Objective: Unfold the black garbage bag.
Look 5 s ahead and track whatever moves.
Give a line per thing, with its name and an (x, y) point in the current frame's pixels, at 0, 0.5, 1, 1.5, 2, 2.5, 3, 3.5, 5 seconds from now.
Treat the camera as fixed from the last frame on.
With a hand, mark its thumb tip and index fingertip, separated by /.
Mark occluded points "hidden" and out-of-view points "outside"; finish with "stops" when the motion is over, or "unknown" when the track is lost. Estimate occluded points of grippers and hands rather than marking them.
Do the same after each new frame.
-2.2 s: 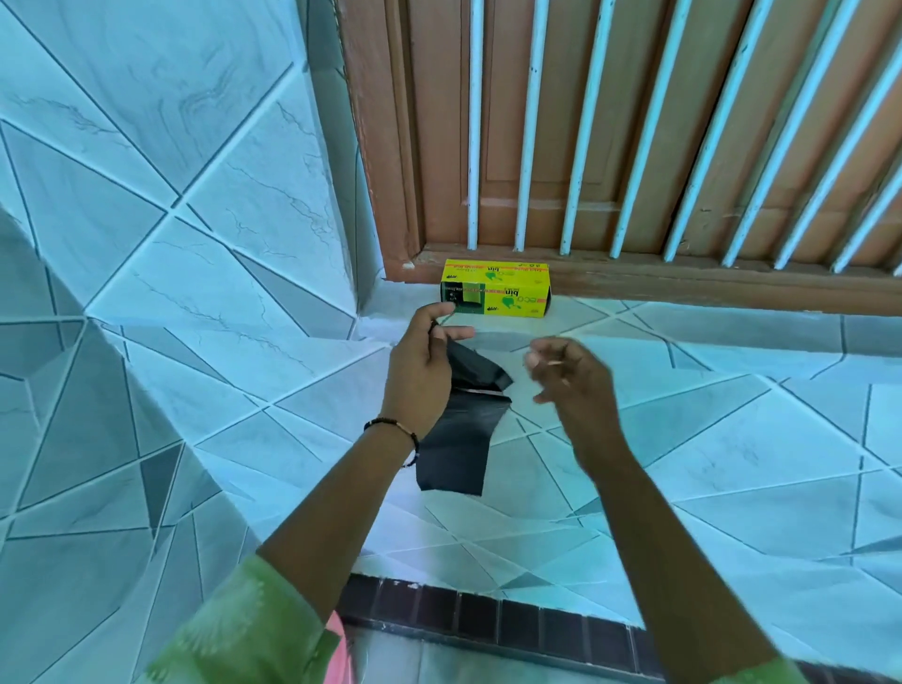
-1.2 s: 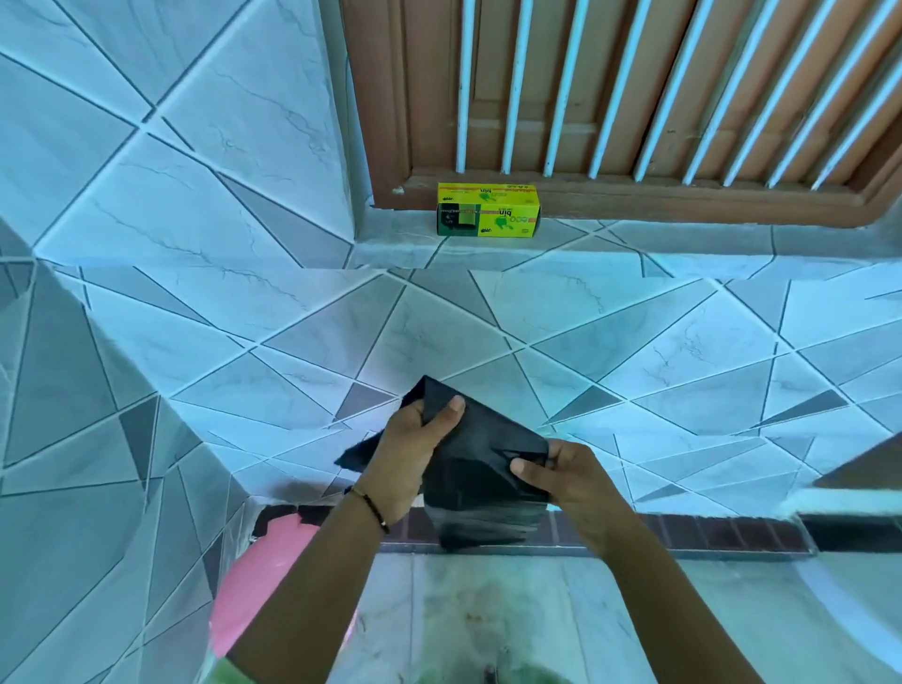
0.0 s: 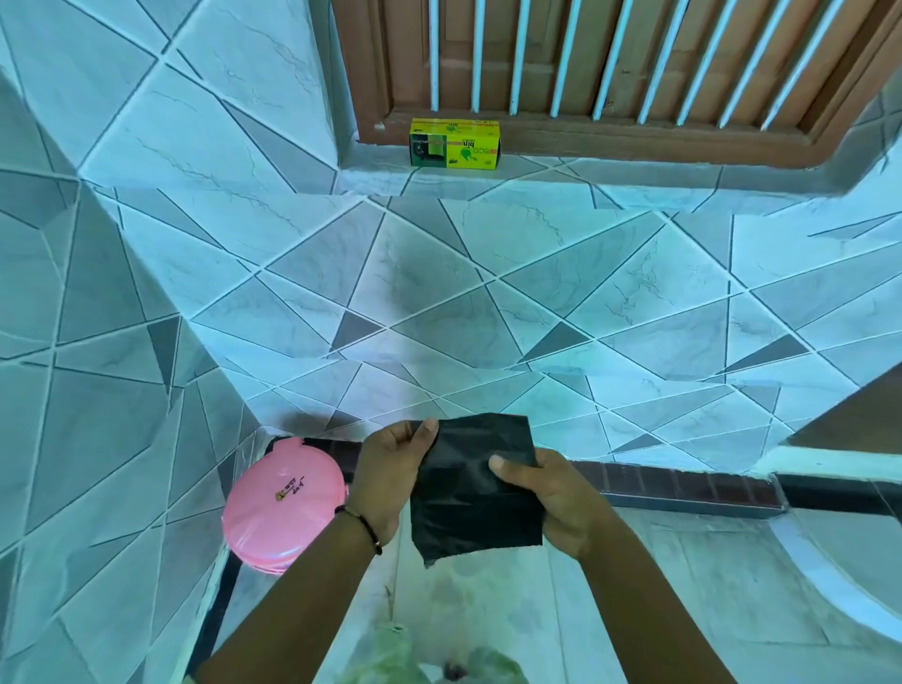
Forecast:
black garbage bag: (475, 487) (450, 491) (422, 476) (419, 462) (384, 463) (412, 488) (414, 444) (410, 446) (426, 479)
left hand: (436, 415)/(452, 434) (415, 432)/(420, 443) (393, 414)/(388, 437) (400, 399)/(400, 405) (394, 394)/(389, 419) (419, 403)/(426, 419) (401, 386)/(418, 403) (380, 373)/(391, 376) (432, 395)/(426, 416)
right hand: (488, 452)/(475, 455) (460, 434)/(449, 434) (459, 426)/(446, 429) (487, 386)/(497, 401) (408, 412)/(412, 422) (431, 405)/(427, 412) (464, 416)/(461, 420) (495, 384)/(499, 390) (410, 415)/(423, 432)

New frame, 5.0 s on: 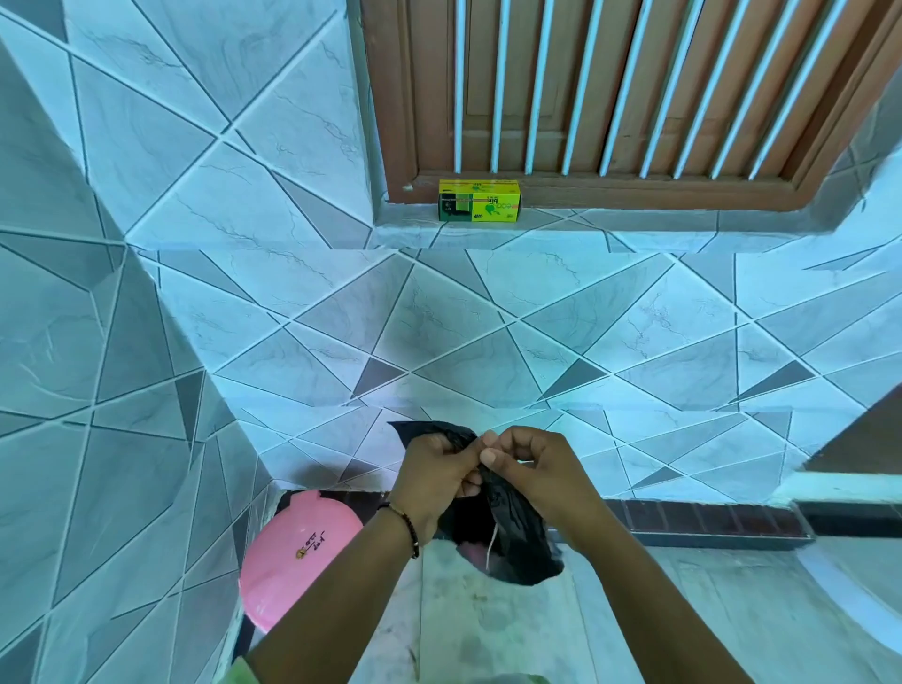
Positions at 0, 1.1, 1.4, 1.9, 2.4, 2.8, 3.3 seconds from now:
black garbage bag: (496, 515) (486, 490) (468, 515) (474, 479) (440, 481) (421, 470) (416, 491)
left hand: (493, 431)/(486, 453) (444, 483)/(451, 465) (408, 428)/(412, 422) (393, 463)/(386, 440) (425, 442)/(443, 366) (394, 434)/(422, 380) (297, 444)/(325, 458)
right hand: (478, 451)/(490, 467) (513, 411)/(519, 422) (509, 494)/(485, 501) (567, 449)/(524, 425) (452, 492)/(428, 432) (442, 439)/(420, 426) (478, 435)/(457, 446)

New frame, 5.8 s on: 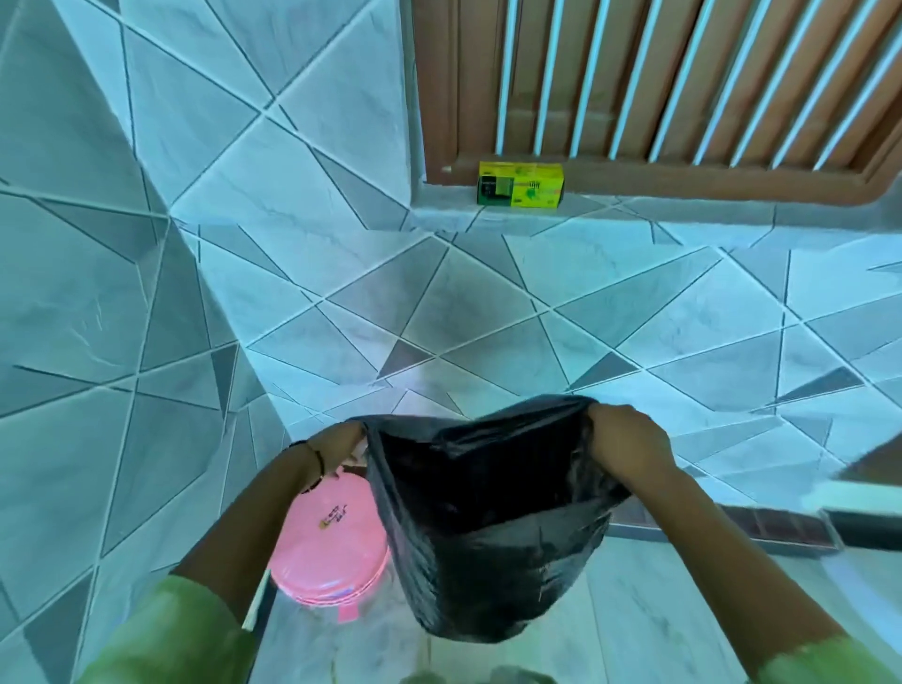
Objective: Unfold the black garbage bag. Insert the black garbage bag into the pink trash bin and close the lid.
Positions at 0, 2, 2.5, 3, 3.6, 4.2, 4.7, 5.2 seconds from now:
black garbage bag: (486, 508) (475, 546) (410, 560) (315, 482) (264, 423) (279, 462) (288, 460) (325, 498)
left hand: (367, 438)/(370, 430) (334, 506)/(329, 507) (238, 600)/(245, 572) (175, 508)/(147, 547) (114, 492)/(106, 488) (175, 558)/(143, 483) (181, 542)/(152, 470) (232, 586)/(211, 526)
right hand: (598, 427)/(591, 425) (578, 492)/(577, 486) (528, 478)/(518, 466) (439, 425)/(438, 416) (375, 390)/(382, 388) (394, 428)/(395, 416) (402, 420)/(404, 404) (418, 459)/(418, 454)

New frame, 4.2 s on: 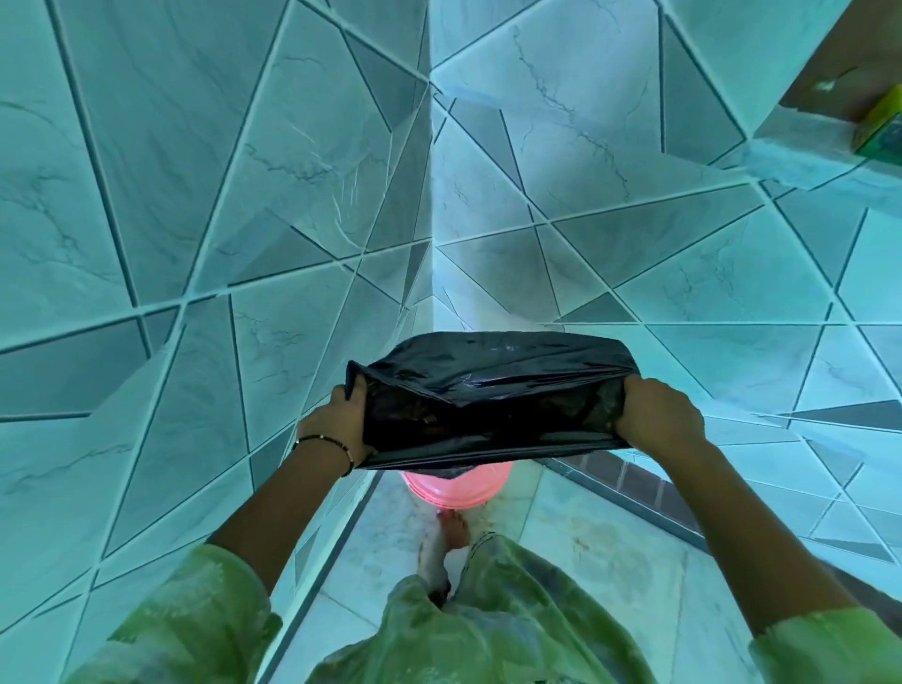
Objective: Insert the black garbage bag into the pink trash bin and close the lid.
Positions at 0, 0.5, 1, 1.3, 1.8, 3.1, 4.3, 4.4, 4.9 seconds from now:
black garbage bag: (489, 402) (494, 400) (498, 439) (466, 433) (459, 440) (453, 429) (458, 455) (458, 453) (458, 447)
left hand: (377, 454)/(358, 372) (382, 441)/(366, 361) (402, 485)/(388, 420) (389, 456)/(370, 406) (395, 461)/(379, 422) (400, 430)/(380, 398) (400, 476)/(385, 454) (394, 476)/(382, 456) (419, 476)/(408, 469)
right hand: (628, 415)/(628, 399) (630, 404)/(630, 384) (609, 440)/(604, 431) (563, 436)/(560, 436) (539, 454)/(539, 450) (528, 430)/(527, 425) (508, 468)/(513, 440) (509, 464)/(514, 439) (479, 457)/(475, 459)

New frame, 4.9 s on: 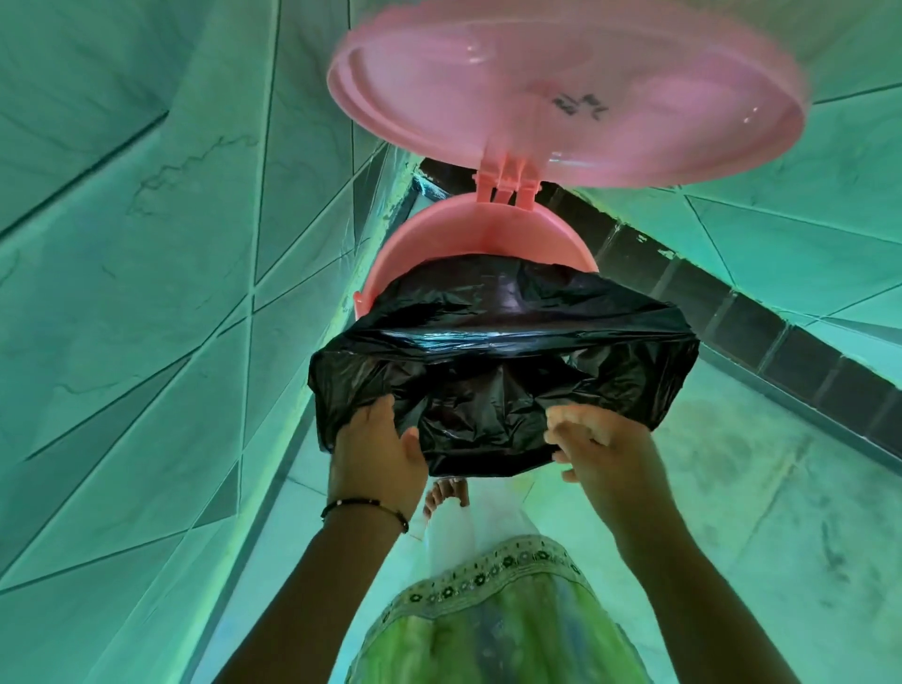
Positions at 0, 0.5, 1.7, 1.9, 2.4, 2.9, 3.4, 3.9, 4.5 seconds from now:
black garbage bag: (498, 367) (486, 339) (484, 312) (482, 313) (484, 312) (482, 315) (471, 310) (484, 313) (508, 356)
left hand: (407, 426)/(383, 396) (358, 341)/(347, 317) (429, 199)/(415, 204) (413, 194)/(402, 198) (368, 229)/(374, 244) (350, 347)/(393, 342) (374, 345)/(363, 342) (453, 387)/(431, 348) (470, 115)/outside
right hand: (554, 419)/(540, 412) (603, 341)/(590, 351) (575, 200)/(587, 227) (560, 196)/(568, 214) (626, 301)/(608, 295) (630, 368)/(584, 368) (484, 326)/(482, 288) (497, 400)/(508, 370) (708, 38)/outside

